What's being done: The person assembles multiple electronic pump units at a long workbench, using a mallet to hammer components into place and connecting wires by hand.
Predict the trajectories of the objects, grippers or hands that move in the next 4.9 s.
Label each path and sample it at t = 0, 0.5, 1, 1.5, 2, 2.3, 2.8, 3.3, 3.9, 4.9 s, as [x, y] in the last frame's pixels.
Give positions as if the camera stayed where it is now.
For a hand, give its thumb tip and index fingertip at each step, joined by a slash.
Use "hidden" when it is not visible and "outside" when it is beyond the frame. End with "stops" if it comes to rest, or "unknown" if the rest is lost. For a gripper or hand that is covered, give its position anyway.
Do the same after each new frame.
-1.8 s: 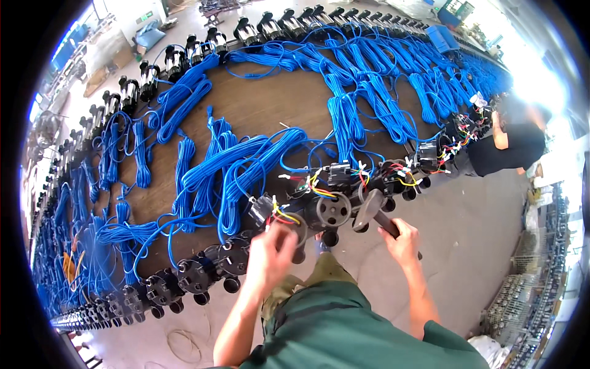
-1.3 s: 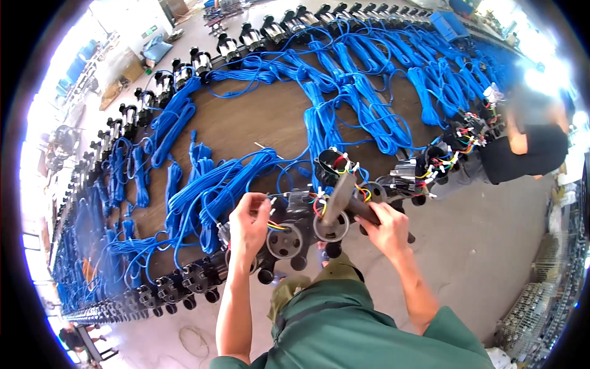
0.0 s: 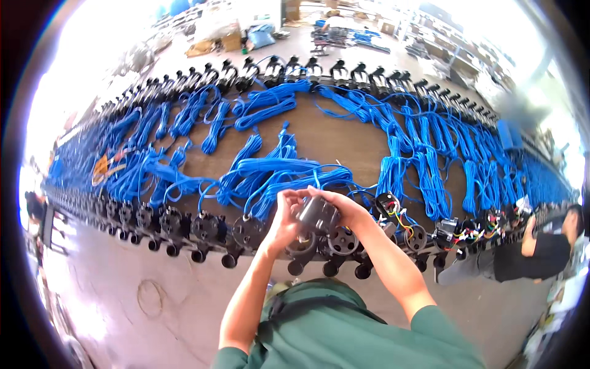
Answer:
steel hammer with dark handle: [387, 231] [387, 231] [387, 231] [387, 231] [387, 231] [387, 231] [387, 231] [389, 251] [356, 277] [349, 233]
black pump cap with blue cable: [318, 215] [330, 202] [320, 225] [325, 227] [324, 231] [319, 237] [303, 232] [298, 248] [296, 254] [310, 241]
left hand: [311, 225]/[301, 196] [308, 221]/[307, 231] [310, 242]/[300, 226] [309, 243]/[298, 230] [309, 251]/[292, 232] [301, 265]/[287, 238] [304, 232]/[293, 211] [298, 237]/[294, 223] [298, 240]/[297, 223] [310, 248]/[292, 211]
right hand: [315, 185]/[300, 197] [314, 183]/[310, 196] [305, 198]/[310, 207] [314, 200]/[317, 206] [321, 204]/[322, 210] [312, 212]/[317, 213] [290, 217]/[299, 217] [399, 266]/[407, 254] [345, 285]/[349, 291] [333, 256]/[337, 257]

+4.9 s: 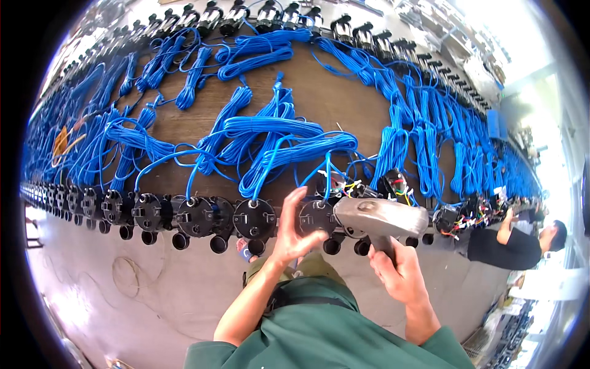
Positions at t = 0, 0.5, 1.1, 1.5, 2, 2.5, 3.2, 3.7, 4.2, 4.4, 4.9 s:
steel hammer with dark handle: [381, 224] [392, 228] [330, 226] [405, 221] [335, 244] [385, 250] [369, 246] [380, 243] [321, 266] [332, 279] [345, 287]
black pump cap with blue cable: [317, 219] [322, 218] [320, 219] [323, 219] [305, 218] [296, 229] [289, 237] [290, 237] [294, 232] stops
left hand: [330, 236]/[306, 189] [329, 238]/[313, 197] [329, 239]/[316, 198] [326, 240]/[314, 199] [318, 242]/[296, 199] [298, 254]/[286, 240] [296, 251]/[287, 237] [298, 252]/[290, 241] [307, 253]/[301, 239] [305, 250]/[297, 239] [293, 262]/[281, 244]
right hand: [370, 254]/[368, 252] [383, 255]/[380, 256] [335, 248]/[340, 242] [382, 247]/[384, 256] [335, 261]/[339, 253] [370, 260]/[371, 265] [365, 260]/[365, 275] [373, 256]/[370, 274] [333, 268]/[337, 266] [338, 277]/[345, 277] [351, 282]/[354, 280]

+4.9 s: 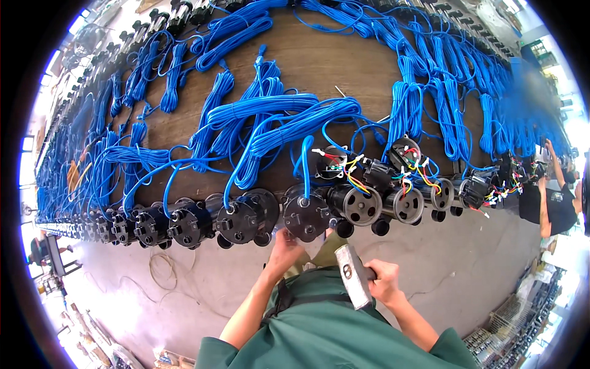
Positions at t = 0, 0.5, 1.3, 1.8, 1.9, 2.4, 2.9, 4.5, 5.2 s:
steel hammer with dark handle: [357, 276] [354, 224] [371, 219] [397, 229] [391, 234] [383, 235] [394, 243] [450, 193] [450, 193]
black pump cap with blue cable: [330, 161] [330, 161] [330, 161] [330, 161] [330, 161] [330, 161] [330, 161] [332, 140] [379, 171]
left hand: [304, 248]/[292, 228] [327, 226]/[292, 190] [327, 225]/[295, 187] [315, 244]/[290, 218] [321, 239]/[308, 221] [321, 232]/[310, 216] [312, 232]/[301, 223] [310, 139]/[315, 136] [357, 159]/[341, 148]
right hand: [362, 271]/[365, 269] [352, 246]/[360, 238] [357, 244]/[367, 240] [383, 252]/[386, 263] [376, 257]/[382, 268] [369, 258]/[379, 269] [380, 264]/[387, 274] [379, 131]/[379, 127] [394, 137]/[356, 141]

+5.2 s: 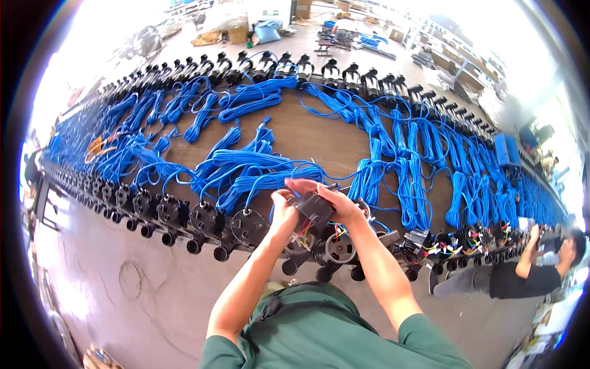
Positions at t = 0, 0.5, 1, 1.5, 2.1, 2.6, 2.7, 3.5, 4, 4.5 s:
steel hammer with dark handle: [389, 240] [389, 240] [389, 240] [389, 240] [389, 240] [389, 240] [389, 240] [389, 240] [388, 257] [343, 272]
black pump cap with blue cable: [313, 209] [324, 212] [323, 224] [320, 228] [310, 233] [304, 233] [299, 236] [296, 242] stops
left hand: [302, 201]/[292, 193] [325, 230]/[319, 235] [309, 236]/[300, 231] [305, 243]/[294, 222] [298, 258]/[292, 231] [305, 238]/[296, 216] [305, 239]/[299, 218] [299, 239]/[300, 224] stops
right hand: [321, 180]/[296, 182] [321, 181]/[310, 204] [308, 194]/[319, 207] [311, 201]/[323, 207] [301, 209]/[312, 210] [289, 222]/[303, 221] [291, 226]/[300, 222] [351, 242]/[350, 242] [390, 276]/[398, 271] [337, 289]/[346, 293]

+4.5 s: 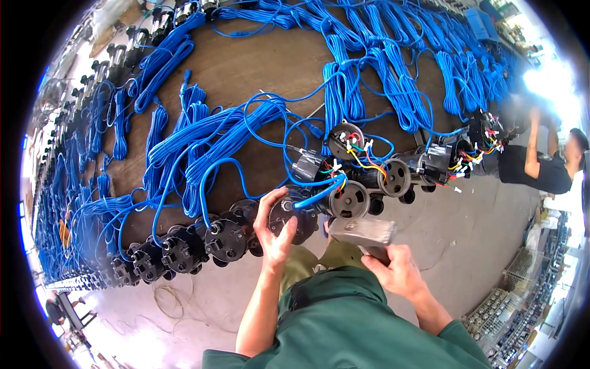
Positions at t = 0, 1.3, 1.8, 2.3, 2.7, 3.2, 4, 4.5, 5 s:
steel hammer with dark handle: [365, 234] [369, 230] [364, 212] [311, 227] [294, 221] [305, 217] [372, 219] [415, 224] [412, 219]
black pump cap with blue cable: [293, 217] [303, 205] [304, 207] hidden hidden hidden [292, 215] stops
left hand: [297, 221]/[284, 192] [318, 222]/[285, 188] [318, 223]/[287, 191] [319, 277]/[303, 272] [373, 296]/[349, 258] [376, 300]/[393, 255] [238, 24]/[278, 43] [302, 87]/[304, 74] [277, 41]/[302, 52]
right hand: [366, 259]/[377, 257] [343, 261]/[342, 238] [350, 241]/[359, 229] [332, 242]/[358, 218] [327, 234]/[351, 199] [347, 219]/[356, 207] [382, 240]/[401, 223] [419, 247]/[429, 233] [408, 229]/[419, 219]

